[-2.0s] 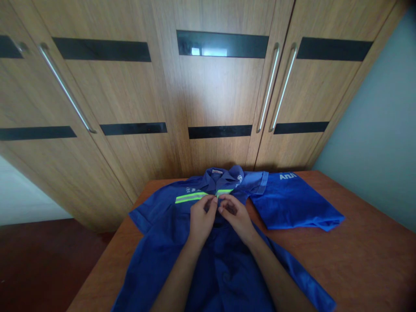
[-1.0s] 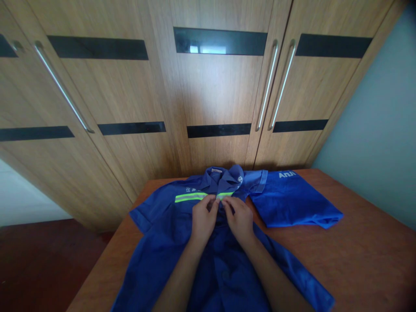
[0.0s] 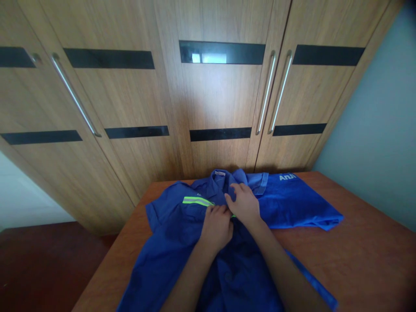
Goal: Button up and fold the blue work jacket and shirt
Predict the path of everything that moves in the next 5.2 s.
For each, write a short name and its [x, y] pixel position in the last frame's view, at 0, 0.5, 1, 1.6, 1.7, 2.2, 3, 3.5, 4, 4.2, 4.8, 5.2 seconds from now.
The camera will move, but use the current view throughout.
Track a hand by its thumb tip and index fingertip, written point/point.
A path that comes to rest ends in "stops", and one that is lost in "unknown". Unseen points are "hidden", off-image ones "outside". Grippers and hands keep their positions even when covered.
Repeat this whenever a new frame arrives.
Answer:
blue work shirt with reflective stripe: [221, 250] [222, 247] [222, 244] [215, 241] [216, 241] [218, 240] [213, 244] [214, 241] [215, 246] [213, 243] stops
left hand: [229, 222]/[234, 218] [224, 198]/[217, 194] [212, 178]/[210, 178] [207, 174]/[206, 176] [214, 172]/[209, 174] [210, 180]/[207, 179] [183, 171]/[186, 166] [170, 161]/[172, 158] [173, 181]/[185, 176] [184, 207]/[189, 202] [168, 175]/[166, 181] [175, 194]/[174, 199]
right hand: [229, 195]/[231, 190] [243, 193]/[241, 196] [247, 190]/[247, 191] [245, 178]/[245, 178] [241, 175]/[241, 178] [240, 180]/[240, 182] [234, 182]/[233, 181] [251, 147]/[247, 153] [244, 158]/[242, 156] [243, 177]/[242, 173] [239, 177]/[238, 173] [251, 199]/[246, 194]

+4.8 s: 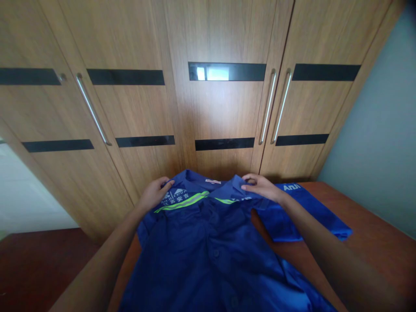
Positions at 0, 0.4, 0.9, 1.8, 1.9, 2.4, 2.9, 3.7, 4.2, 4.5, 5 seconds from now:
blue work shirt with reflective stripe: [216, 250] [215, 253] [244, 262] [243, 257] [242, 254] [235, 249] [237, 260] [234, 243] [235, 241] [235, 241] [223, 239]
left hand: [175, 183]/[172, 190] [181, 202]/[179, 208] [205, 212]/[205, 213] [155, 140]/[157, 138] [169, 147]/[169, 145] [174, 169]/[175, 168] unknown
right hand: [244, 187]/[242, 182] [256, 210]/[251, 204] [283, 208]/[280, 205] [337, 132]/[322, 126] [305, 145]/[300, 139] [284, 171]/[279, 168] [271, 201]/[267, 198] [268, 168]/[269, 168] [259, 175]/[259, 174] [276, 189]/[272, 189] [275, 180]/[274, 181]

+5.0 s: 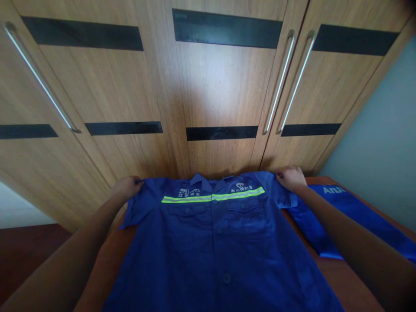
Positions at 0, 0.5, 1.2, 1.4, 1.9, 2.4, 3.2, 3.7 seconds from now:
blue work shirt with reflective stripe: [218, 244] [220, 240] [226, 261] [228, 272] [229, 270] [229, 272] [227, 265] [235, 300]
left hand: [144, 183]/[142, 185] [164, 191]/[168, 184] [178, 237]/[178, 218] [158, 292]/[169, 264] unknown
right hand: [278, 176]/[276, 177] [260, 182]/[258, 176] [257, 222]/[252, 207] [277, 259]/[269, 232] outside outside/[310, 279] outside outside

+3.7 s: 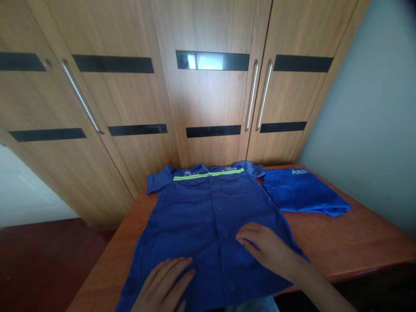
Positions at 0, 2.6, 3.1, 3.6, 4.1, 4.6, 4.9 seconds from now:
blue work shirt with reflective stripe: [218, 223] [219, 226] [217, 227] [213, 228] [211, 222] [210, 227] [209, 227]
right hand: [242, 240]/[237, 245] [322, 288]/[304, 267] unknown

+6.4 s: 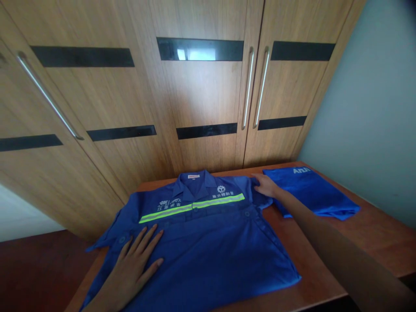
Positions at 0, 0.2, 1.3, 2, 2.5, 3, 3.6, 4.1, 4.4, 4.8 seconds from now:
blue work shirt with reflective stripe: [198, 239] [197, 239] [198, 239] [205, 237] [206, 237] stops
right hand: [256, 187]/[249, 177] [250, 188]/[249, 186] [245, 202]/[237, 193] [233, 209]/[231, 196] [232, 196]/[233, 187] [229, 205]/[228, 193] [230, 210]/[228, 200] stops

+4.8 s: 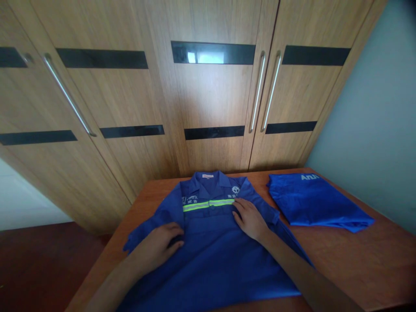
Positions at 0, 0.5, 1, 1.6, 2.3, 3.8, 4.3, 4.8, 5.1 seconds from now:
left hand: [181, 236]/[185, 237] [178, 219]/[178, 206] [163, 238]/[175, 230] [183, 218]/[183, 210] [185, 225]/[187, 210] [178, 190]/[171, 182] [178, 186]/[180, 193] [178, 186]/[180, 186] [155, 230]/[164, 225]
right hand: [235, 212]/[232, 204] [235, 212]/[231, 204] [235, 213]/[232, 204] [236, 214]/[232, 204] [255, 221]/[242, 216] [241, 190]/[240, 183] [241, 185]/[237, 187] [241, 184]/[238, 183] [261, 213]/[254, 214]

